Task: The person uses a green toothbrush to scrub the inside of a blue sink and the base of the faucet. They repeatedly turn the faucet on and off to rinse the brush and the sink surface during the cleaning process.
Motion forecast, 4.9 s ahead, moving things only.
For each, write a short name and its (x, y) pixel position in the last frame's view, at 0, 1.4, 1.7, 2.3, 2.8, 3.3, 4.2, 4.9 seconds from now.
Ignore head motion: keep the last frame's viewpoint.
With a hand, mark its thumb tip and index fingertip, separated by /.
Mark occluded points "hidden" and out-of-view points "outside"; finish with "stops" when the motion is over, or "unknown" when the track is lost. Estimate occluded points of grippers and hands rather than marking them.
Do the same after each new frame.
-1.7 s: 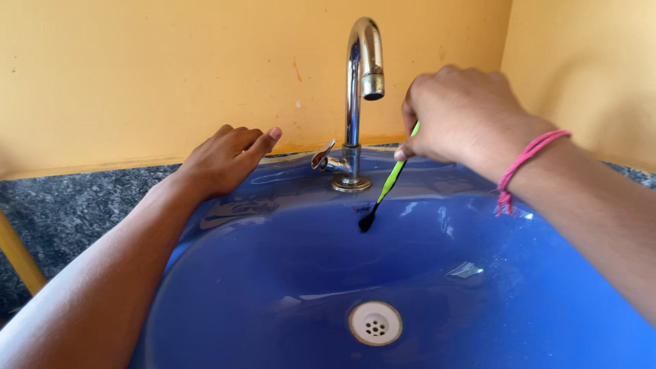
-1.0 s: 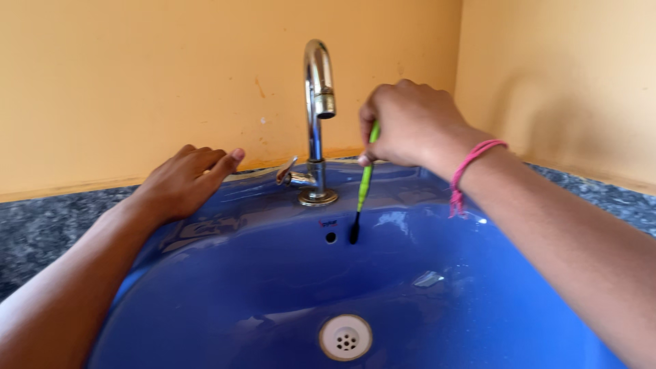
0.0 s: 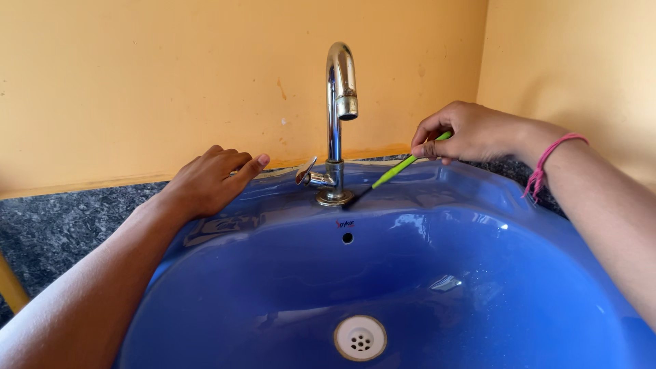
green and black toothbrush: (398, 168) (369, 179) (417, 176) (372, 187) (374, 196) (378, 193) (403, 205) (351, 210)
left hand: (263, 159)/(250, 169) (270, 158)/(259, 166) (282, 164)/(277, 132) (320, 171)/(315, 164) (317, 171)/(313, 167) (312, 171)/(301, 171) (313, 171)/(314, 163) (275, 156)/(269, 158)
right hand: (408, 156)/(416, 156) (381, 177)/(405, 181) (430, 172)/(450, 187) (379, 190)/(393, 197) (393, 210)/(408, 209) (388, 209)/(414, 212) (419, 194)/(433, 216) (372, 201)/(372, 194)

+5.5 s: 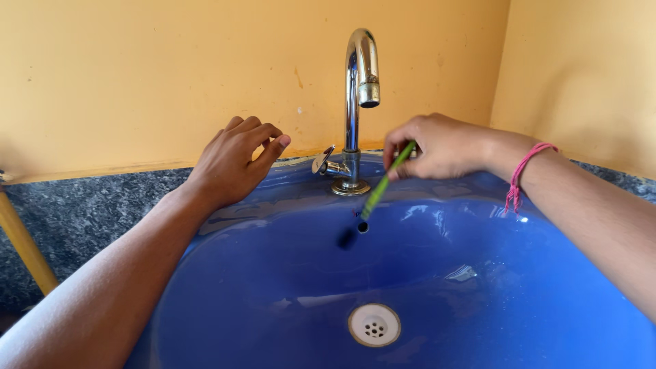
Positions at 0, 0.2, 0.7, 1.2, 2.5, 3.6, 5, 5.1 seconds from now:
green and black toothbrush: (378, 193) (340, 211) (306, 162) (330, 206) (318, 202) (327, 215) (361, 209) (356, 214)
left hand: (283, 140)/(277, 145) (321, 150)/(303, 154) (339, 143)/(328, 172) (346, 189)/(333, 196) (342, 191)/(323, 178) (348, 205)/(326, 200) (360, 201)/(325, 185) (351, 206)/(319, 192)
right hand: (388, 183)/(389, 173) (367, 181)/(355, 167) (384, 140)/(382, 129) (405, 166)/(400, 167) (402, 160)/(400, 160) (401, 166)/(398, 165) stops

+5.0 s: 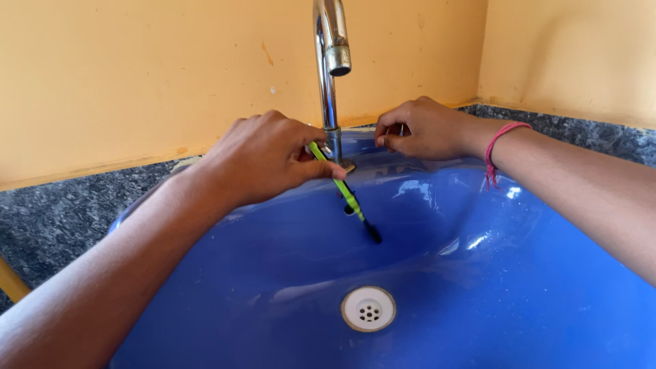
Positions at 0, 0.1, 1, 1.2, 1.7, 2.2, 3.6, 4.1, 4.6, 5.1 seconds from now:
green and black toothbrush: (343, 188) (339, 194) (351, 201) (371, 219) (382, 272) (415, 324) (359, 320) (356, 334) (301, 342) (317, 352)
left hand: (341, 179)/(304, 165) (332, 185)/(299, 174) (337, 193)/(298, 183) (367, 212)/(323, 200) (370, 283)/(312, 284) (377, 344)/(352, 352) (337, 326)/(288, 315) (384, 329)/(313, 329) (349, 355)/(292, 352) (312, 338)/(259, 342)
right hand: (385, 143)/(380, 143) (386, 142)/(381, 143) (382, 144)/(381, 143) (383, 143)/(382, 141) (385, 137)/(383, 136) (384, 137)/(381, 136) (357, 142)/(356, 143) (355, 138)/(354, 143) (354, 142)/(354, 146) (350, 145)/(351, 147)

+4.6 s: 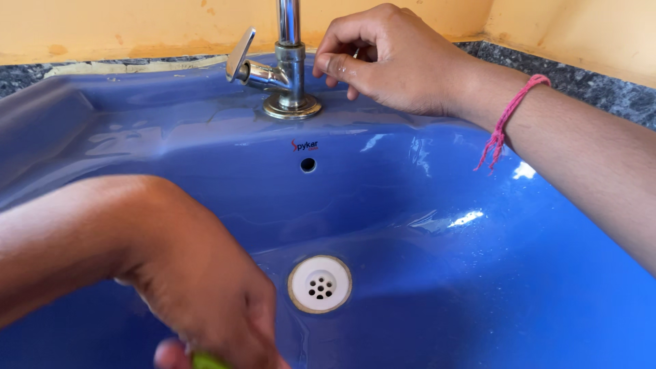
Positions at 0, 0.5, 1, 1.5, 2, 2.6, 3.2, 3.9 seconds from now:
green and black toothbrush: (210, 362) outside outside (371, 348) hidden hidden (144, 338) (115, 358)
left hand: outside (228, 356)/(149, 354) outside outside unknown
right hand: (324, 66)/(324, 73) (317, 69)/(320, 75) (317, 69)/(319, 76) (316, 70)/(315, 77) (312, 71)/(313, 78) (308, 75)/(313, 81) (309, 81)/(309, 84) (302, 87)/(309, 95)

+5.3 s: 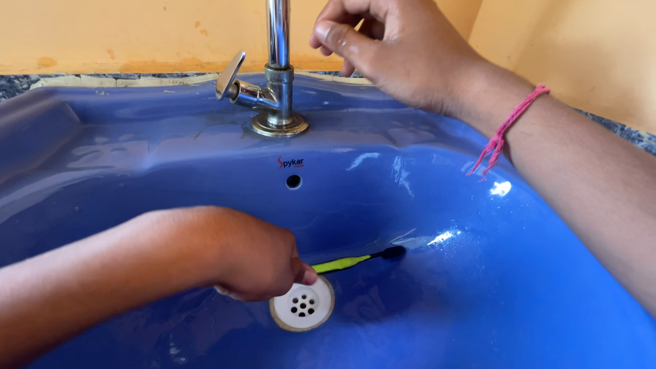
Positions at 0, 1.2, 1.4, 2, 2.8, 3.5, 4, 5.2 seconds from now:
green and black toothbrush: (330, 266) (271, 231) (276, 175) (301, 180) (321, 132) (349, 145) (341, 88) (331, 89)
chrome faucet lever handle: (230, 76) (230, 76) (230, 76) (218, 51) (220, 53) (231, 37) stops
left hand: (293, 316)/(290, 324) (266, 228)/(209, 216) (291, 150)/(230, 160) (257, 46)/(228, 29) (239, 38)/(226, 56) (239, 38)/(223, 60) stops
right hand: (324, 34)/(323, 44) (314, 173)/(316, 178) (283, 233)/(287, 216) (279, 201)/(296, 210) (319, 110)/(331, 98) (337, 104)/(370, 94) (348, 69)/(380, 57) (323, 64)/(351, 43)

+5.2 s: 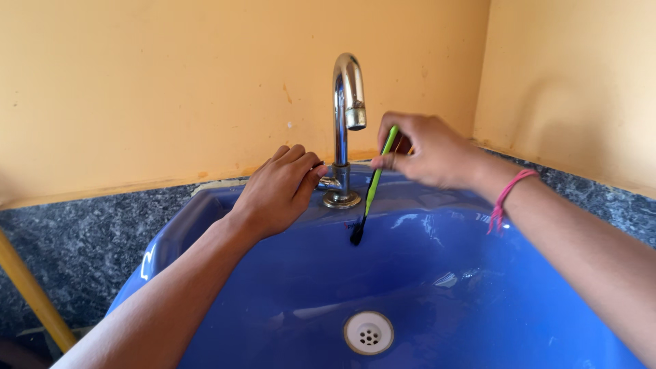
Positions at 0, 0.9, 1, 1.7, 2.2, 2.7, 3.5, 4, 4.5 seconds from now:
green and black toothbrush: (374, 184) (363, 193) (363, 187) (387, 188) (393, 192) (355, 268) (359, 284) (330, 258) (319, 246)
right hand: (369, 172)/(384, 158) (360, 174)/(366, 163) (358, 166)/(363, 156) (388, 176)/(418, 161) (396, 181)/(440, 169) (348, 309)/(359, 313) (325, 329)/(341, 316) (326, 258)/(331, 251) (304, 265)/(324, 264)

